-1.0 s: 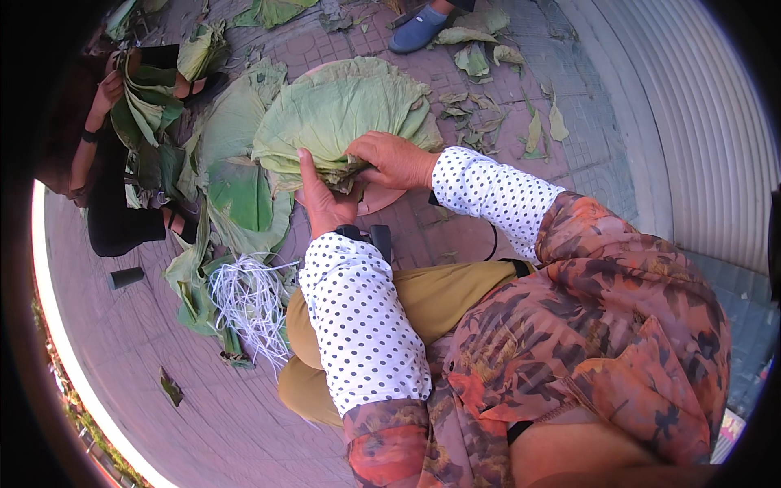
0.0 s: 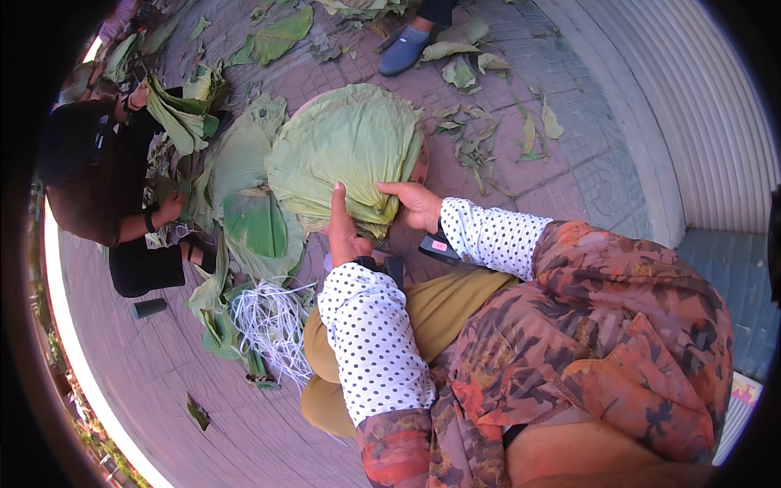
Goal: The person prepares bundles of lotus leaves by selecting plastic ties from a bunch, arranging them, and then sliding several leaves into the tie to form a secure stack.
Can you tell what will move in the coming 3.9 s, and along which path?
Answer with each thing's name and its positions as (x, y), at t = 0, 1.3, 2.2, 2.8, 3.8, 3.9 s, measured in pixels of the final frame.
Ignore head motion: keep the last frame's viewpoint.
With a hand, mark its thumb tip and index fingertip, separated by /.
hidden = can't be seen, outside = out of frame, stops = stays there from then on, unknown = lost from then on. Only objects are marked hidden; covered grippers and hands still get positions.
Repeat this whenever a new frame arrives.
bundle of folded lotus leaves: (347, 159) (348, 285) (353, 269) (371, 242) (234, 399) (239, 405)
left hand: (340, 186)/(357, 182) (365, 284)/(367, 268) (360, 267)/(368, 249) (366, 268)/(367, 244) (242, 445)/(233, 420) (246, 451)/(236, 426)
right hand: (377, 182)/(366, 186) (388, 257)/(371, 260) (385, 254)/(372, 246) (444, 202)/(427, 190) (378, 250)/(364, 251) (372, 255)/(360, 255)

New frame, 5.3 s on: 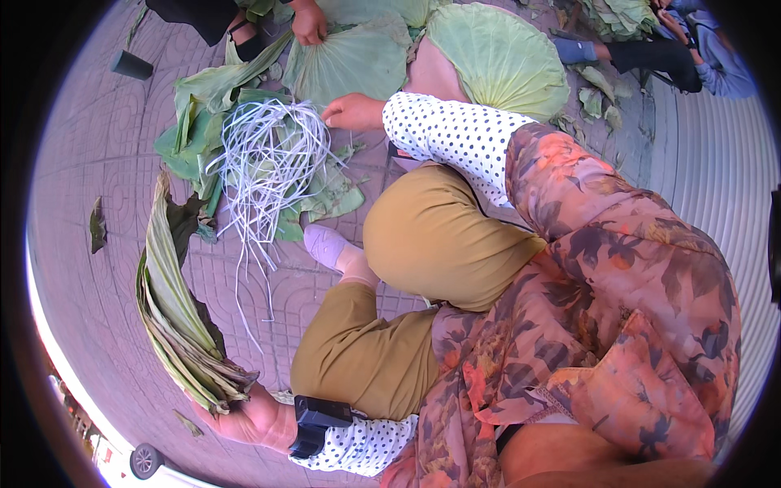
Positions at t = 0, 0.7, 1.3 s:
bundle of folded lotus leaves: (181, 311) (178, 291) (181, 384)
left hand: (189, 392)/(183, 366) (181, 364)/(181, 344) (201, 452)/(182, 410)
right hand: (326, 123)/(322, 118) (277, 97)/(279, 91) outside

